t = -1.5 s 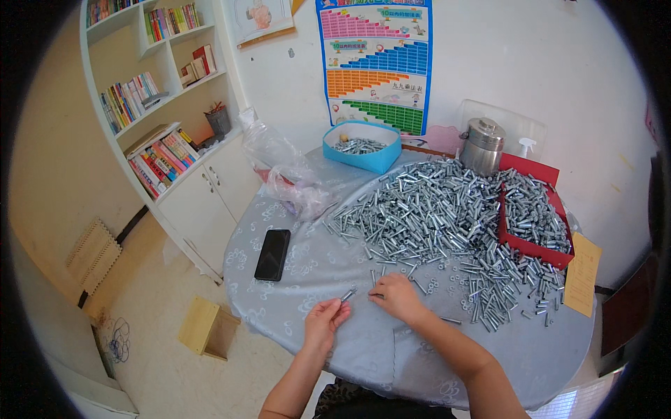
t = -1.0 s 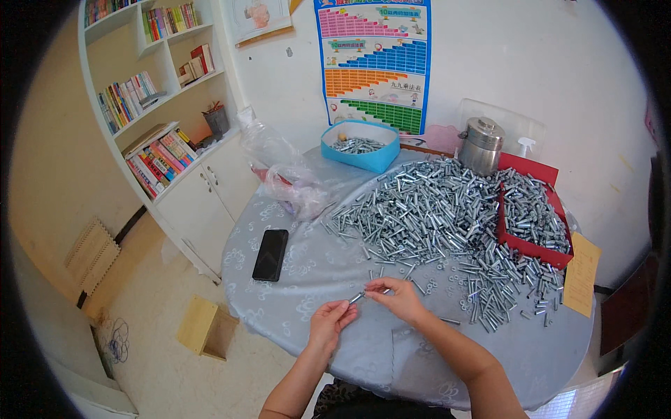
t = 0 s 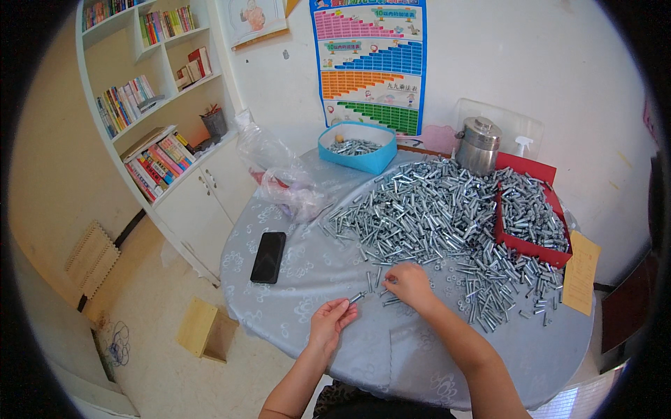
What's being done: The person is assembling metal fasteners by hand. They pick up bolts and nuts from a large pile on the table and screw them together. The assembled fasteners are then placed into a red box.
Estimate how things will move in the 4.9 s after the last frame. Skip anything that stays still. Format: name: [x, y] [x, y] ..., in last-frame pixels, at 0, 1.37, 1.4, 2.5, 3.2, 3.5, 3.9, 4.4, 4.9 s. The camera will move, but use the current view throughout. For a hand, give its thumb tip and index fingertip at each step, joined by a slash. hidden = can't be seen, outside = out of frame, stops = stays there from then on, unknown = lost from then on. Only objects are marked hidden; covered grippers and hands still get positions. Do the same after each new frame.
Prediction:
silver sleeve anchor bolt: [355, 299] [372, 297] [375, 296] [530, 211] hidden hidden hidden hidden hidden
small hex nut: [389, 280] [382, 292] [384, 291] hidden hidden hidden hidden hidden hidden
silver anchor sleeve: hidden hidden hidden hidden hidden hidden [369, 214] [364, 237] [374, 284]
silver threaded bolt: hidden hidden hidden hidden hidden hidden hidden [395, 305] [416, 284]
left hand: [344, 303]/[347, 301] [359, 299]/[361, 298] [361, 299]/[363, 298] [349, 282]/[350, 278] [335, 240]/[333, 233] [357, 223]/[358, 216] [368, 219]/[370, 210] [368, 242]/[370, 234] [373, 286]/[376, 280]
right hand: [385, 284]/[388, 278] [394, 288]/[390, 295] [396, 287]/[390, 295] [524, 216]/[523, 208] [402, 306]/[399, 300] [407, 313]/[403, 308] [406, 313]/[404, 309] [402, 313]/[402, 310] [419, 288]/[418, 277]

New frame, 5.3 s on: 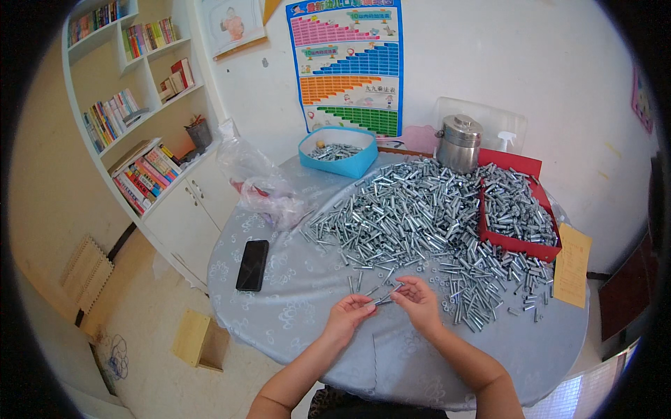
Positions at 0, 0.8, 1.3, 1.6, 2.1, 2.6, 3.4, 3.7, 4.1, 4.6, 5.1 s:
silver anchor sleeve: [368, 304] [365, 308] [308, 306] [300, 306] [318, 305] [317, 303] [326, 305] [339, 306] [337, 304] [347, 304] [362, 308]
silver threaded bolt: [390, 292] [370, 307] [318, 312] [310, 308] hidden hidden hidden hidden hidden hidden hidden
small hex nut: hidden hidden hidden hidden hidden hidden hidden hidden [396, 280] [378, 286] [372, 303]
left hand: [370, 306]/[369, 300] [368, 317]/[364, 303] [311, 308]/[305, 300] [302, 305]/[297, 301] [309, 305]/[308, 306] [308, 310]/[309, 309] [316, 310]/[319, 306] [327, 310]/[331, 307] [327, 308]/[330, 306] [336, 308]/[341, 306] [350, 310]/[354, 310]
right hand: [394, 296]/[398, 279] [379, 309]/[373, 300] [342, 269]/[339, 264] [341, 269]/[341, 264] [332, 304]/[331, 301] [336, 289]/[334, 283] [347, 296]/[347, 292] [349, 306]/[347, 301] [395, 282]/[398, 275] [381, 291]/[379, 285] [380, 305]/[372, 296]

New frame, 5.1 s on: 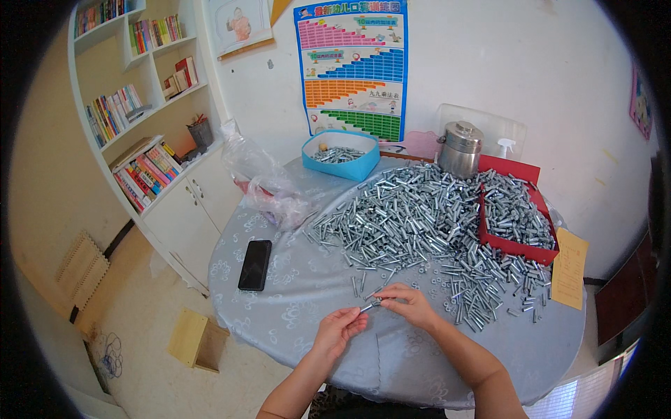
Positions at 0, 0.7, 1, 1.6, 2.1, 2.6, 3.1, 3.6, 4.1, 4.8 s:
silver anchor sleeve: [366, 308] [384, 312] [375, 303] [371, 299] [379, 295] [443, 262] hidden hidden hidden hidden
small hex nut: [376, 303] [395, 309] [385, 300] [378, 296] [388, 293] hidden hidden hidden hidden hidden
silver anchor sleeve: hidden hidden hidden hidden hidden hidden hidden hidden [355, 247] [378, 272]
silver threaded bolt: [385, 303] [385, 303] [385, 303] [385, 303] [385, 303] [385, 303] [385, 303] [384, 302] [409, 285] [409, 268]
left hand: [354, 310]/[358, 310] [370, 313]/[372, 311] [363, 304]/[366, 305] [362, 300]/[364, 300] [369, 297]/[371, 297] [385, 292]/[384, 284] [347, 288]/[348, 282] [340, 279]/[341, 275] [360, 249]/[358, 243] [376, 277]/[375, 269]
right hand: [384, 305]/[376, 296] [389, 297]/[398, 320] [397, 297]/[390, 298] [405, 307]/[391, 298] [404, 300]/[396, 296] [443, 262]/[441, 257] [529, 213]/[532, 206] [396, 304]/[392, 297] [414, 289]/[416, 283] [422, 276]/[419, 270]

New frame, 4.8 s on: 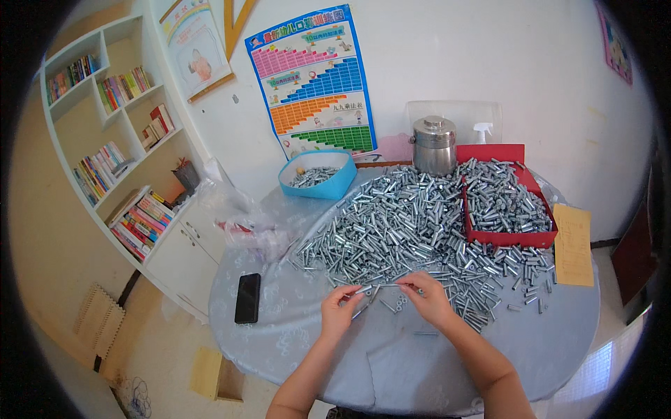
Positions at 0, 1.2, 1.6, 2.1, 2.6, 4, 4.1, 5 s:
silver anchor sleeve: [362, 290] [310, 293] [310, 293] [314, 294] [315, 295] [328, 292] [329, 290] [378, 309]
silver threaded bolt: [386, 285] [320, 294] [320, 295] [325, 295] [326, 294] hidden hidden hidden
left hand: [361, 295]/[359, 288] [316, 294]/[306, 289] [315, 294]/[305, 289] [318, 294]/[308, 290] [319, 293]/[310, 290] [319, 294]/[323, 294] [319, 295]/[323, 295] [367, 308]/[371, 310]
right hand: [404, 289]/[401, 283] [375, 295]/[369, 291] [370, 292]/[366, 290] [349, 289]/[350, 287] [351, 294]/[352, 288] [348, 301]/[349, 295] [347, 301]/[348, 295] [394, 306]/[392, 302]

